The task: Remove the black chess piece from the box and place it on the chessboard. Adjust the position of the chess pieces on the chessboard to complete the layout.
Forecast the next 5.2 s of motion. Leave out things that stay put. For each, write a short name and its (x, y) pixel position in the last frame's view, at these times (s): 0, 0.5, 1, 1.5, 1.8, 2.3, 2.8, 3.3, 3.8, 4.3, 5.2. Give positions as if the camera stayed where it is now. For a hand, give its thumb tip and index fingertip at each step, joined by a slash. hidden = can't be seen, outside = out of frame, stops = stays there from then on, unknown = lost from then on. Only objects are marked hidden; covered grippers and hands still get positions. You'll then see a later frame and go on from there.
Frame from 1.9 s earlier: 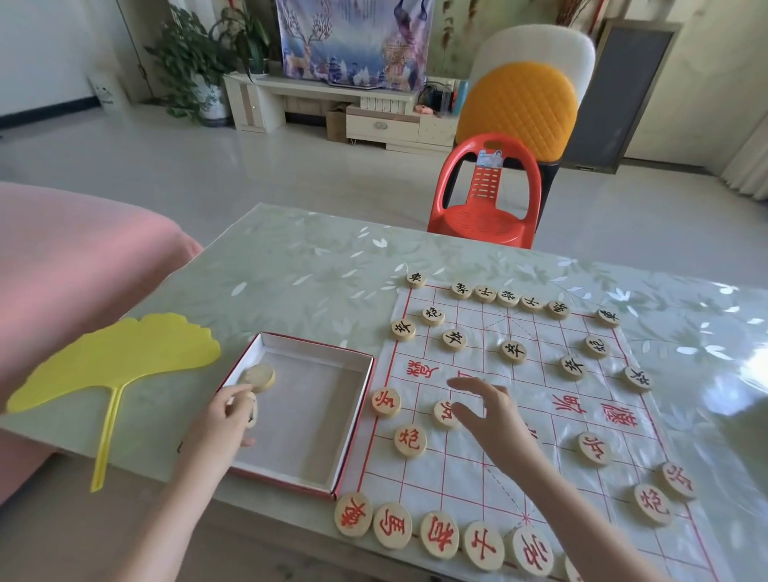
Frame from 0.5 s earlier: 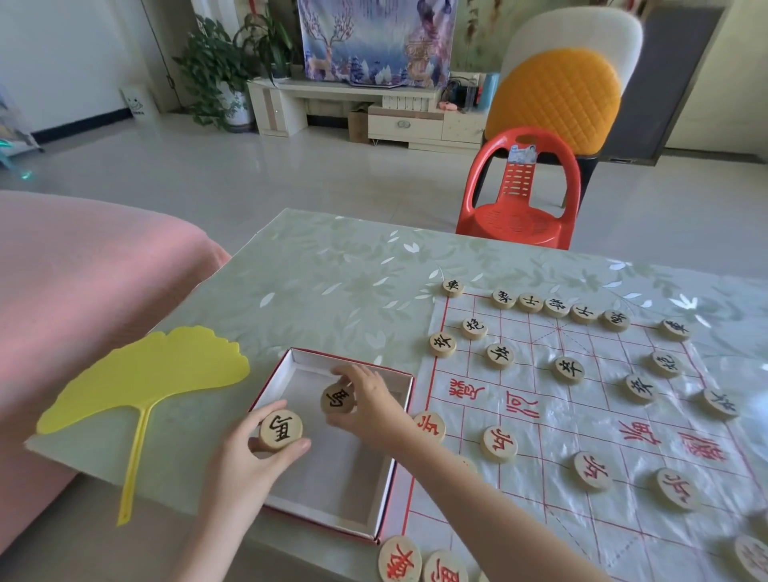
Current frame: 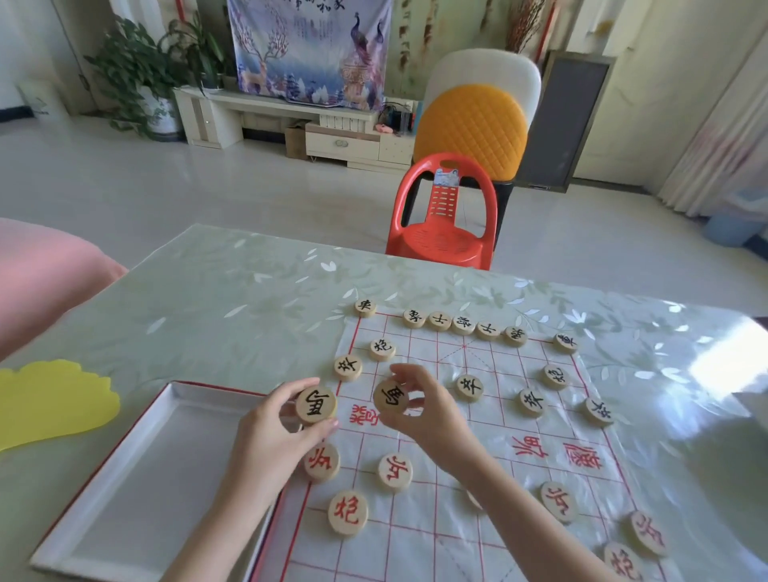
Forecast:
black horse chess piece: (391, 395) (394, 307) (391, 312) stops
black horse chess piece: (316, 404) (367, 365) (362, 370) (476, 355) (545, 329) (541, 336) stops
left hand: (337, 431)/(323, 388) (385, 382)/(373, 348) (381, 386)/(368, 352) (495, 375)/(481, 344) (560, 344)/(547, 316) (554, 345)/(536, 322) (542, 342)/(536, 327) (372, 482)/(411, 471) outside outside outside
right hand: (379, 414)/(388, 368) (389, 310)/(399, 285) (388, 312)/(405, 284) (517, 380)/(515, 360) (560, 393)/(553, 374) (584, 414)/(576, 396) (577, 431)/(571, 410) (526, 515)/(512, 486) outside outside/(344, 577) outside/(343, 573)

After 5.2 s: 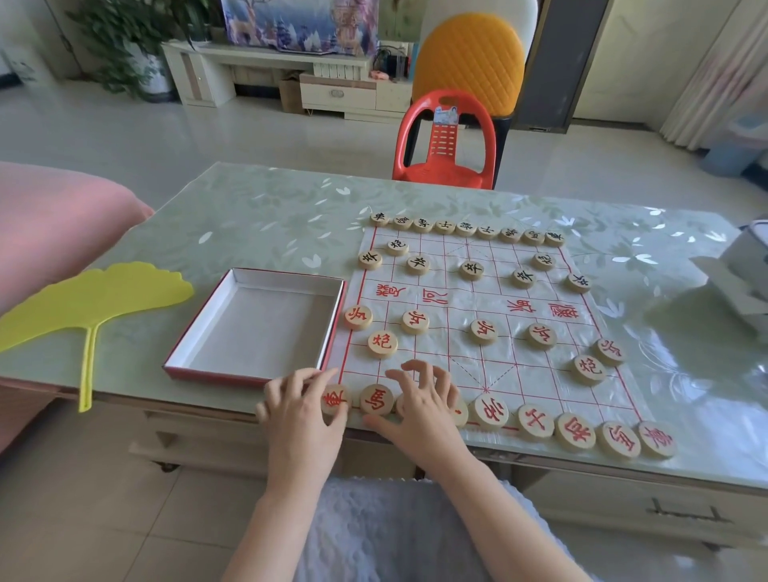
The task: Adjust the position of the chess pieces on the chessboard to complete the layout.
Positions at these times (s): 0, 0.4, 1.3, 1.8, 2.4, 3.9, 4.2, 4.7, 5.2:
left hand: (339, 408)/(337, 374) (332, 419)/(352, 370) (343, 406)/(339, 364) (343, 408)/(338, 368) (425, 409)/(421, 374) (438, 414)/(421, 369) (423, 410)/(422, 369) (429, 414)/(419, 380) (427, 416)/(416, 377)
right hand: (364, 411)/(384, 367) (371, 412)/(377, 373) (360, 415)/(382, 381) (360, 413)/(383, 378) (448, 416)/(463, 380) (435, 427)/(458, 385) (441, 424)/(448, 384) (438, 428)/(456, 391) (437, 429)/(458, 386)

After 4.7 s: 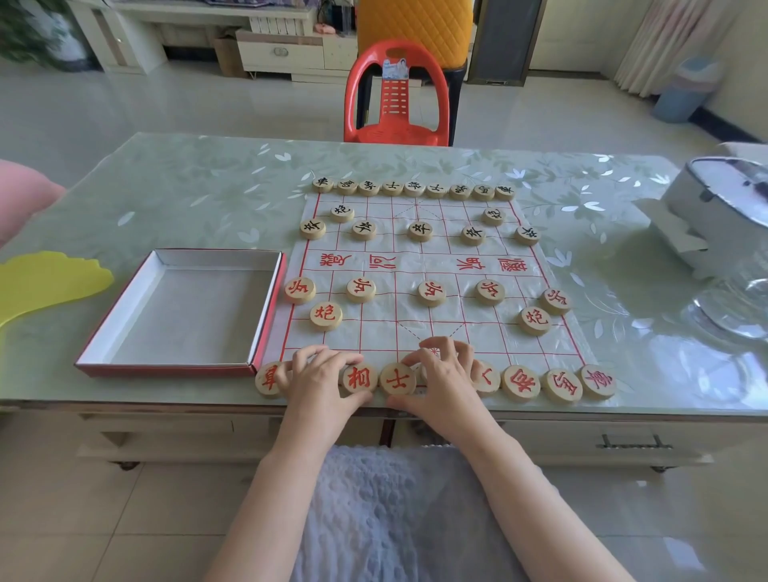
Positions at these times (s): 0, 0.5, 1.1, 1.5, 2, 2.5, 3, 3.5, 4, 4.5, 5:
left hand: (373, 383)/(362, 349) (373, 385)/(360, 347) (386, 385)/(370, 341) (436, 372)/(448, 334) (462, 383)/(446, 336) (447, 388)/(443, 344) (451, 387)/(453, 346) (450, 388)/(447, 343) (449, 386)/(445, 343) (451, 389)/(446, 345) (460, 384)/(450, 342)
right hand: (384, 396)/(403, 356) (383, 397)/(404, 351) (404, 384)/(424, 342) (480, 390)/(494, 354) (461, 388)/(483, 354) (461, 391)/(487, 355) (463, 394)/(488, 359) (464, 397)/(485, 359) (469, 394)/(483, 357) (465, 393)/(481, 358) (497, 394)/(514, 352)

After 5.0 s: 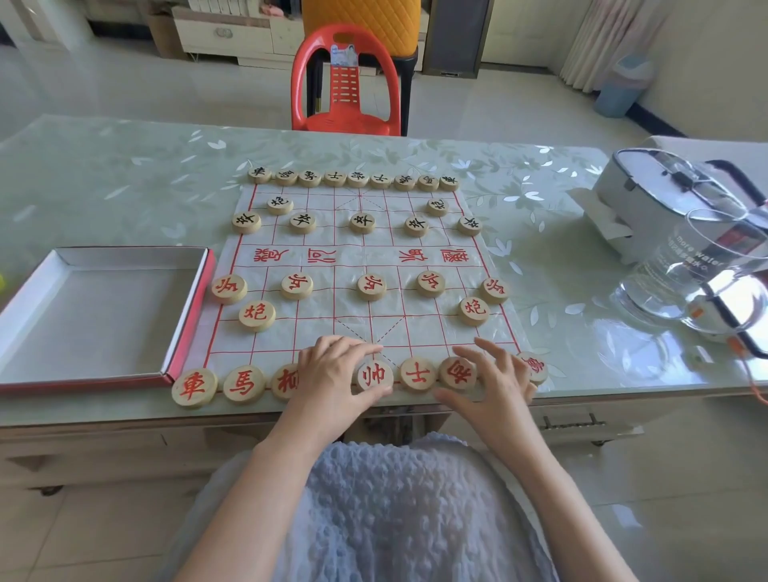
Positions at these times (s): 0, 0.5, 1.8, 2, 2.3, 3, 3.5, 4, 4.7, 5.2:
left hand: (394, 380)/(386, 337) (470, 381)/(459, 342) (472, 376)/(470, 327) (481, 382)/(459, 339) (480, 383)/(459, 344) (479, 384)/(460, 344) (485, 383)/(467, 338) (478, 384)/(464, 341) stops
right hand: (434, 388)/(451, 344) (498, 390)/(506, 354) (482, 388)/(493, 338) (477, 387)/(499, 354) (490, 385)/(490, 348) (488, 387)/(491, 345) (524, 378)/(544, 354) (525, 384)/(531, 337) (519, 385)/(526, 335) (482, 385)/(489, 348)

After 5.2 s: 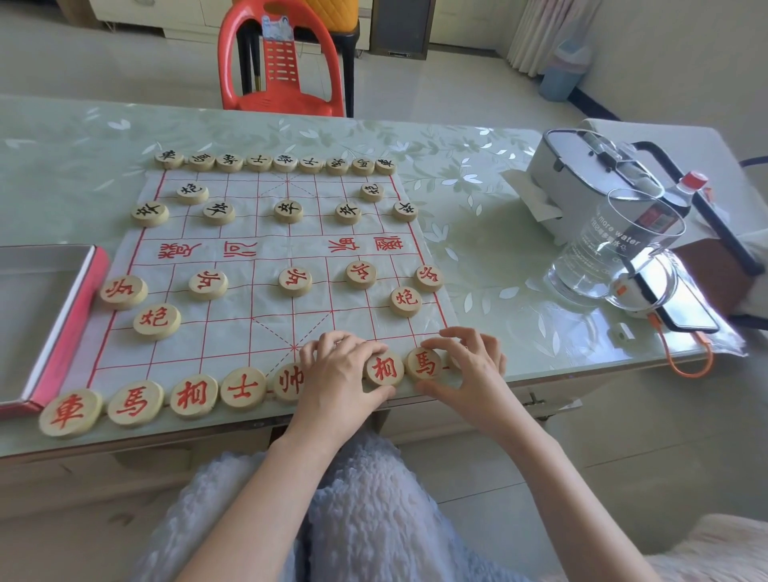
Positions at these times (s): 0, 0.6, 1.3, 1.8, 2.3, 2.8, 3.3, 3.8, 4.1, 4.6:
left hand: (402, 380)/(388, 335) (198, 346)/(198, 317) (174, 335)/(167, 299) (109, 290)/(120, 258) (139, 294)/(142, 259) (136, 298)/(147, 260) (138, 298)/(130, 263) (134, 298)/(128, 263) (134, 301)/(127, 264) (165, 270)/(164, 241)
right hand: (411, 380)/(418, 340) (399, 325)/(399, 297) (309, 332)/(306, 305) (217, 282)/(203, 244) (190, 292)/(216, 255) (196, 297)/(201, 262) (194, 300)/(206, 265) (190, 299)/(208, 265) (187, 298)/(211, 264) (279, 268)/(282, 243)

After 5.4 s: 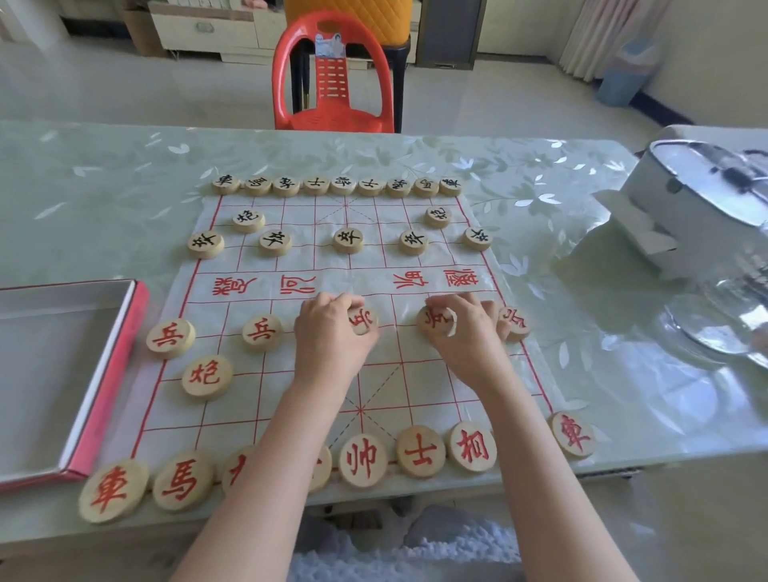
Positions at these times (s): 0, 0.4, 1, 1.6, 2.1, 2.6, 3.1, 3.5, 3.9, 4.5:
left hand: (376, 324)/(361, 297) (381, 337)/(353, 297) (375, 337)/(353, 303) (369, 337)/(356, 304) (414, 316)/(412, 284) (431, 307)/(437, 290) (428, 306)/(432, 290) (420, 307)/(427, 288) (415, 310)/(422, 291) (398, 243)/(421, 217)
right hand: (439, 322)/(428, 293) (413, 320)/(450, 298) (416, 321)/(444, 293) (418, 321)/(440, 294) (516, 304)/(532, 298) (505, 315)/(512, 293) (506, 311)/(518, 299) (501, 325)/(519, 300) (500, 323)/(521, 292) (490, 248)/(485, 215)

